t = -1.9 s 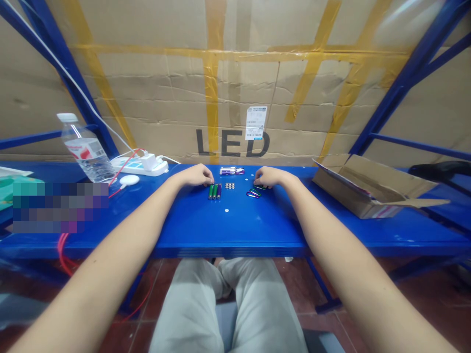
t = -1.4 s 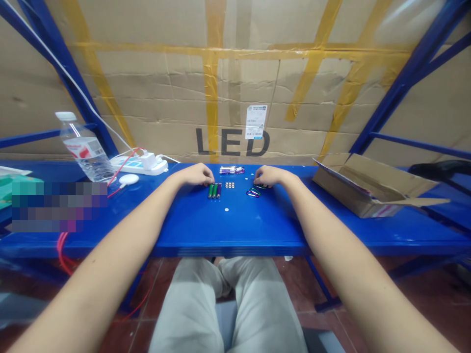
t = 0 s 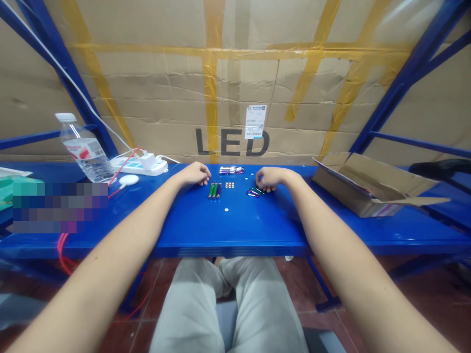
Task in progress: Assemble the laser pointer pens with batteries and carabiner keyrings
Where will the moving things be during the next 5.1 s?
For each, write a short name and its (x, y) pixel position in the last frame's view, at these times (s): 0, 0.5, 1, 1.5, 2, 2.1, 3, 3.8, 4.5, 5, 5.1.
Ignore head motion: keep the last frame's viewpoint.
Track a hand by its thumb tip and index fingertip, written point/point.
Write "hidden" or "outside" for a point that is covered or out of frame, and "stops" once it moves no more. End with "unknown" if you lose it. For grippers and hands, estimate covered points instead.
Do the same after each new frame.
left hand: (207, 179)/(211, 178) (207, 179)/(211, 178) (215, 167)/(214, 174) (222, 167)/(220, 173) (223, 172)/(222, 171) (226, 167)/(226, 165) (232, 168)/(233, 170) (232, 170)/(231, 174) (227, 168)/(228, 170) (233, 179)/(234, 178) (229, 180)/(230, 181)
right hand: (262, 191)/(259, 190) (263, 190)/(260, 190) (262, 188)/(260, 188) (259, 177)/(256, 177) (247, 171)/(244, 170) (240, 170)/(237, 166) (237, 168)/(240, 174) (239, 168)/(234, 172) (246, 166)/(246, 171) (249, 167)/(250, 174) (249, 168)/(250, 174)

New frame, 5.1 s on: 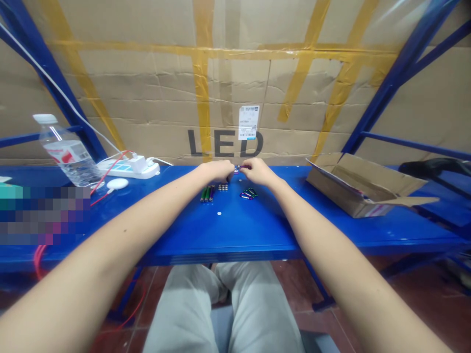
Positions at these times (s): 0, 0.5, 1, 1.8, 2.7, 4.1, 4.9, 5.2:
purple laser pointer pen: (225, 173) (226, 174) (219, 176) (218, 177) (218, 175) (189, 192) (199, 195) (199, 194)
left hand: (223, 183)/(224, 184) (216, 180)/(221, 183) (215, 179)/(223, 182) (214, 181)/(225, 184) (214, 182)/(226, 181) (193, 191)/(194, 189) (199, 192)/(206, 189) (198, 193)/(206, 189)
right hand: (242, 169)/(243, 176) (242, 170)/(243, 176) (233, 171)/(235, 175) (231, 172)/(232, 178) (231, 172)/(233, 178) (240, 170)/(241, 177) stops

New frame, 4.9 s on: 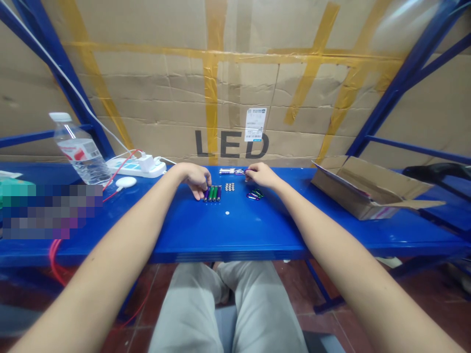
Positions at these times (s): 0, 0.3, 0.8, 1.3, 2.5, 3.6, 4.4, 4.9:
blue carabiner keyring: (247, 173) (247, 172) (240, 171) (239, 168) (239, 167) (261, 178) stops
left hand: (207, 192)/(212, 188) (206, 192)/(213, 189) (236, 173)/(237, 168) (235, 169)/(236, 168) (238, 170)/(237, 170) (205, 176)/(205, 174) (205, 184)/(209, 186) (202, 183)/(209, 187)
right hand: (247, 172)/(247, 179) (247, 173)/(247, 179) (238, 169)/(241, 175) (238, 172)/(232, 169) (240, 168)/(233, 172) (261, 182)/(259, 182) (253, 174)/(261, 181) (253, 174)/(261, 181)

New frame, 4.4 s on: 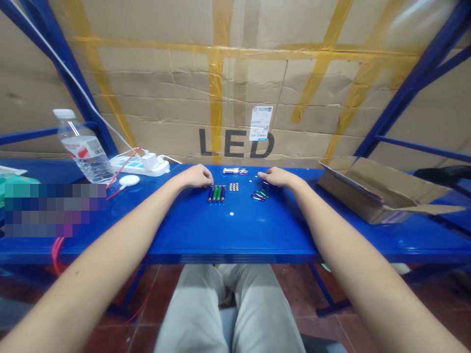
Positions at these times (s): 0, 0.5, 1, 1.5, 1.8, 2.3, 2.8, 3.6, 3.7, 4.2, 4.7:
left hand: (209, 183)/(213, 186) (206, 183)/(213, 186) (210, 185)/(214, 184) (211, 181)/(213, 182) (209, 177)/(210, 178) (209, 178)/(210, 179) (208, 178)/(210, 179) (212, 173)/(217, 172) (219, 172)/(225, 171) (227, 175)/(226, 175) (228, 169)/(233, 167)
right hand: (257, 174)/(265, 181) (258, 174)/(266, 181) (258, 175)/(265, 182) (262, 178)/(263, 180) (270, 184)/(266, 184) (271, 190)/(269, 190) (271, 192)/(270, 191) (271, 184)/(270, 186) (270, 181)/(269, 182) (267, 174)/(263, 173) (243, 171)/(240, 165)

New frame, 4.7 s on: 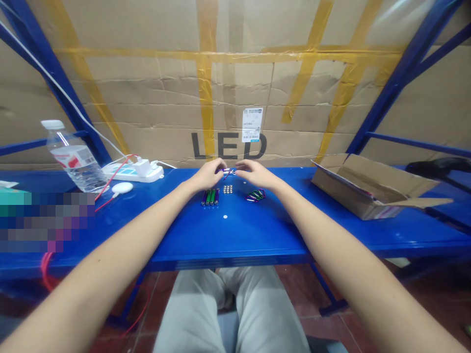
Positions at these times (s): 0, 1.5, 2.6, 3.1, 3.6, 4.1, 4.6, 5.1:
blue laser pointer pen: (224, 172) (227, 172) (217, 176) hidden hidden hidden hidden (190, 194)
purple carabiner keyring: (236, 171) (241, 171) (244, 171) (229, 174) (238, 172) (237, 172) (242, 168) (247, 169)
left hand: (222, 172)/(226, 170) (226, 173)/(228, 174) (215, 176)/(220, 178) (210, 180)/(222, 182) (219, 182)/(229, 184) (216, 183)/(229, 185) (216, 170)/(222, 171) (199, 192)/(198, 189)
right hand: (236, 173)/(234, 167) (240, 172)/(243, 175) (242, 173)/(242, 174) (229, 177)/(227, 178) (237, 175)/(238, 177) (236, 176)/(236, 179) (240, 167)/(240, 171) (246, 168)/(247, 174)

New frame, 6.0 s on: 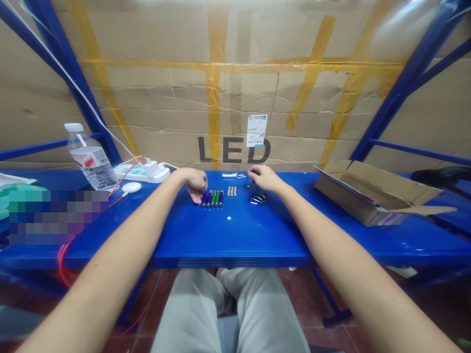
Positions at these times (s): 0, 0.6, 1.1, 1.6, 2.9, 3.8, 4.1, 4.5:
purple carabiner keyring: (250, 173) (241, 177) (241, 173) (241, 171) (262, 176) (268, 185) stops
left hand: (204, 195)/(207, 195) (238, 178)/(242, 179) (239, 175)/(236, 174) (238, 170)/(234, 170) (208, 179)/(209, 178) (204, 190)/(206, 191) stops
right hand: (249, 174)/(250, 179) (239, 180)/(242, 178) (240, 174)/(244, 169) (239, 167)/(245, 168) (260, 176)/(259, 178) (267, 186)/(272, 185) stops

